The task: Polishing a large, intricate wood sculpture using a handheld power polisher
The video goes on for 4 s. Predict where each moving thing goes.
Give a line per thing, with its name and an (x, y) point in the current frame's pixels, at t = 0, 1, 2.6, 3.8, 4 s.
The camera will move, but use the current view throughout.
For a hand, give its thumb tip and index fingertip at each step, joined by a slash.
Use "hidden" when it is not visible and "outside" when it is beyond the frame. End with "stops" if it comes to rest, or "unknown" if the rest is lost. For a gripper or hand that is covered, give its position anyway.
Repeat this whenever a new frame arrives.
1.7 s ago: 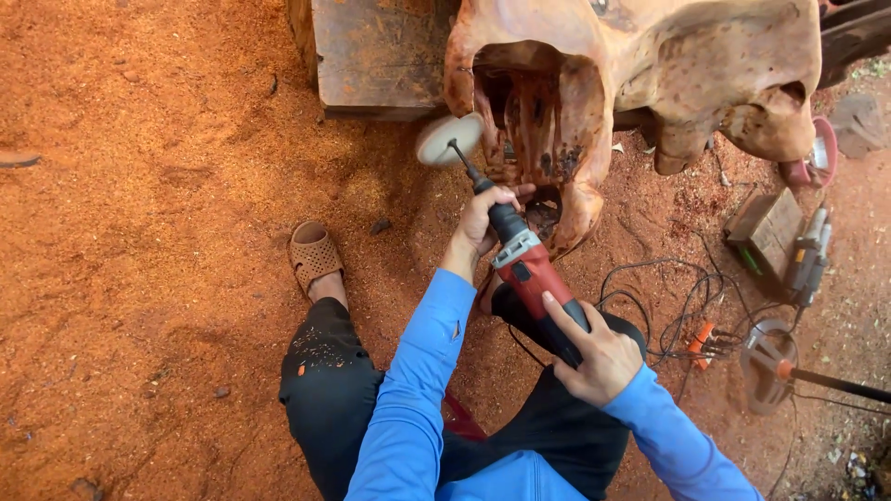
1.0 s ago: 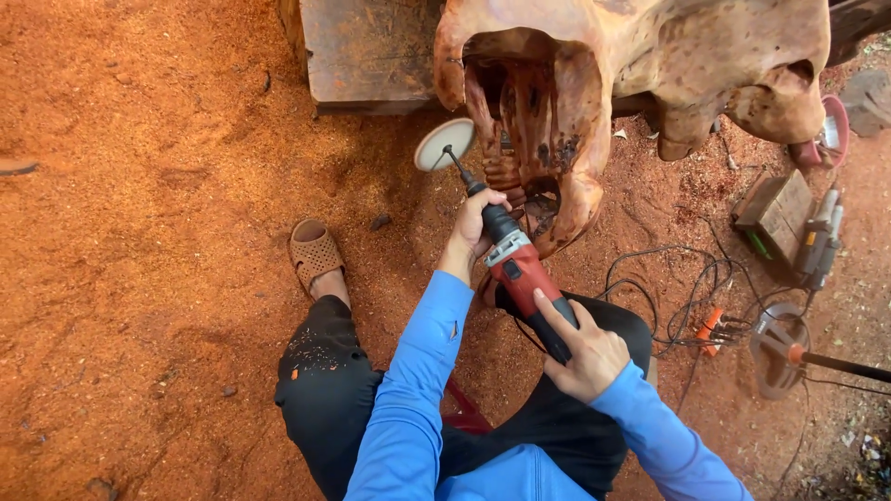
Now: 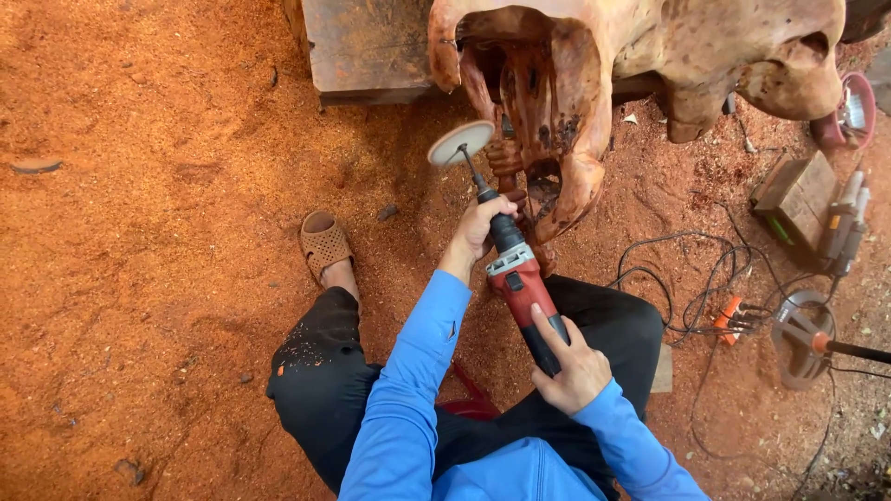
red and black power polisher with white disc: (514, 271) (615, 183) (674, 159) (657, 113) (668, 114)
left hand: (513, 207)/(510, 205) (576, 109)/(587, 121) (594, 112)/(613, 122) (566, 80)/(595, 87) (581, 77)/(602, 84)
right hand: (537, 370)/(535, 308) (704, 298)/(660, 209) unknown

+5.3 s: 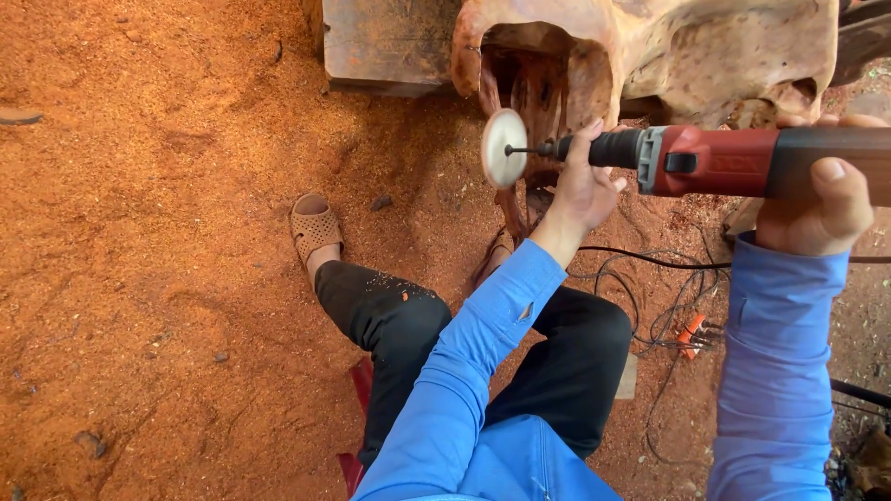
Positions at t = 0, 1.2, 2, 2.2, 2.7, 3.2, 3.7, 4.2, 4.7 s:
red and black power polisher with white disc: (686, 160) (682, 176) (666, 187) (657, 182) (654, 175) (647, 172) (673, 178) (680, 190) (673, 223)
left hand: (600, 125)/(617, 135) (586, 143)/(598, 142) (585, 138)/(593, 157) (582, 131)/(593, 143) (579, 122)/(591, 136) (578, 110)/(599, 128) (607, 103)/(631, 122) (611, 115)/(634, 135) (610, 145)/(629, 164)
right hand: (822, 167)/(848, 124) (811, 169)/(834, 129) (787, 206)/(819, 162) (774, 201)/(819, 151) (761, 201)/(796, 168) (747, 212)/(785, 177) (770, 243)/(818, 210) (784, 253)/(836, 213) (768, 293)/(818, 250)

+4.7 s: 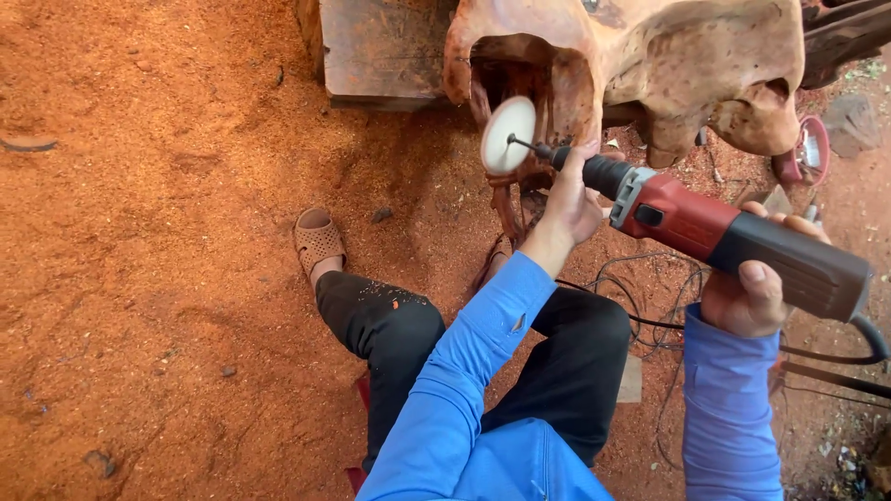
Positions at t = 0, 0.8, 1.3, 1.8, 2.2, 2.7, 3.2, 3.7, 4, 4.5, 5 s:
red and black power polisher with white disc: (660, 210) (661, 203) (657, 187) (672, 199) (675, 189) (678, 176) (696, 183) (680, 180) (684, 184) (685, 196) (685, 194)
left hand: (596, 142)/(615, 159) (602, 137)/(613, 149) (599, 116)/(617, 129) (610, 129)/(627, 144) (610, 117)/(628, 132) (609, 107)/(633, 123) (631, 111)/(638, 117) (612, 114)/(632, 127) (618, 116)/(639, 126) (618, 131)/(634, 142) (616, 129)/(638, 141)
right hand: (752, 267)/(794, 224) (750, 266)/(805, 229) (708, 230)/(723, 201) (770, 270)/(804, 222) (771, 257)/(812, 207) (781, 248)/(812, 191) (794, 267)/(841, 210) (773, 251)/(821, 202) (782, 252)/(819, 200) (779, 262)/(817, 212) (778, 259)/(819, 212)

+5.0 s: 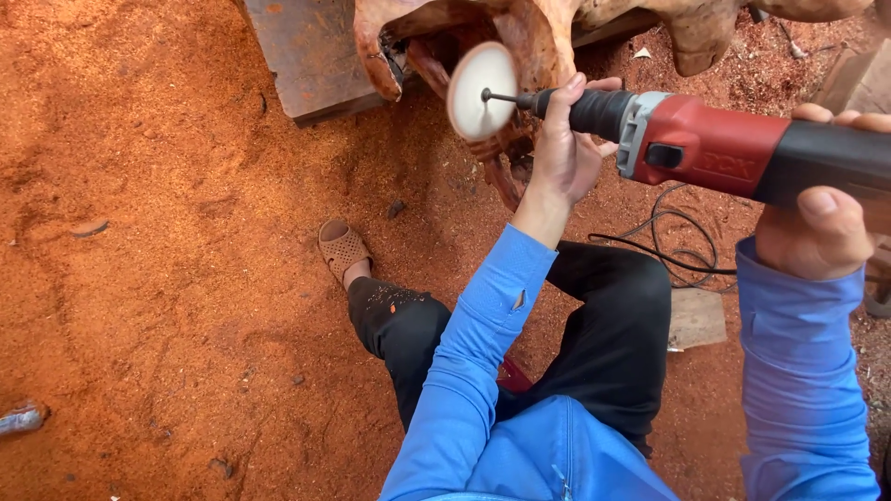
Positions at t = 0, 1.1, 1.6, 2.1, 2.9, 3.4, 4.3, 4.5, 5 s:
red and black power polisher with white disc: (678, 141) (661, 198) (648, 208) (646, 191) (634, 168) (629, 166) (622, 160) (635, 150) (636, 139)
left hand: (580, 82)/(613, 87) (579, 134)/(601, 136) (569, 147)/(600, 151) (569, 119)/(598, 129) (554, 103)/(580, 106) (553, 101)/(578, 111) (547, 96)/(575, 106) (552, 82)/(579, 77) (550, 66)/(580, 70)
right hand: (815, 200)/(866, 128) (785, 264)/(841, 204) (763, 273)/(811, 217) (753, 264)/(807, 209) (743, 232)/(798, 172) (737, 237)/(798, 179) (727, 230)/(787, 174) (743, 222)/(811, 162) (749, 211)/(824, 147)

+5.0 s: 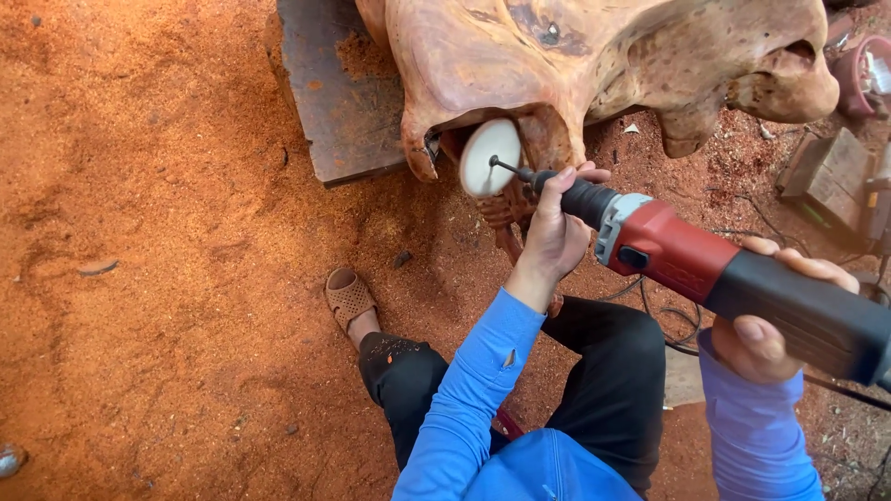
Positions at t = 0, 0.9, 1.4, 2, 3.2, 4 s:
red and black power polisher with white disc: (647, 241) (657, 248) (655, 249) (658, 246) (666, 253) (666, 266)
left hand: (570, 169)/(595, 173) (577, 183)/(606, 188) (576, 186)/(604, 191) (580, 181)/(610, 184) (584, 187)/(607, 182) (586, 205)/(616, 209)
right hand: (749, 317)/(809, 269) (763, 318)/(815, 270) (765, 320)/(809, 271) (764, 322)/(816, 277) (772, 328)/(822, 279) (774, 340)/(822, 290)

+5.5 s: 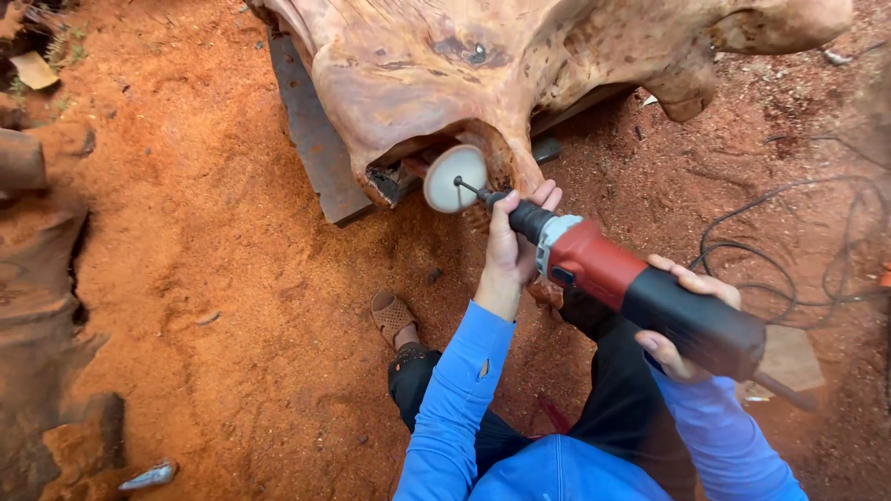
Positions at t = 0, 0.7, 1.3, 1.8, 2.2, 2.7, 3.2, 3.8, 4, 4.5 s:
red and black power polisher with white disc: (582, 260) (581, 234) (637, 275) (591, 286) (552, 258) (481, 363) (518, 420) (559, 352) (568, 369) (568, 375)
left hand: (517, 195)/(547, 191) (510, 182)/(530, 187) (610, 167)/(648, 169) (588, 188)/(578, 196) (537, 163)/(536, 170) (412, 293)/(420, 284) (464, 343)/(465, 332) (545, 267)/(547, 283) (543, 283)/(551, 297) (550, 297)/(559, 311)
right hand: (645, 336)/(693, 284) (656, 293)/(689, 240) (639, 360)/(683, 272) (648, 409)/(644, 304) (602, 376)/(597, 273) (555, 435)/(511, 345) (551, 494)/(521, 380) (568, 411)/(578, 316) (576, 437)/(580, 333) (574, 445)/(580, 341)

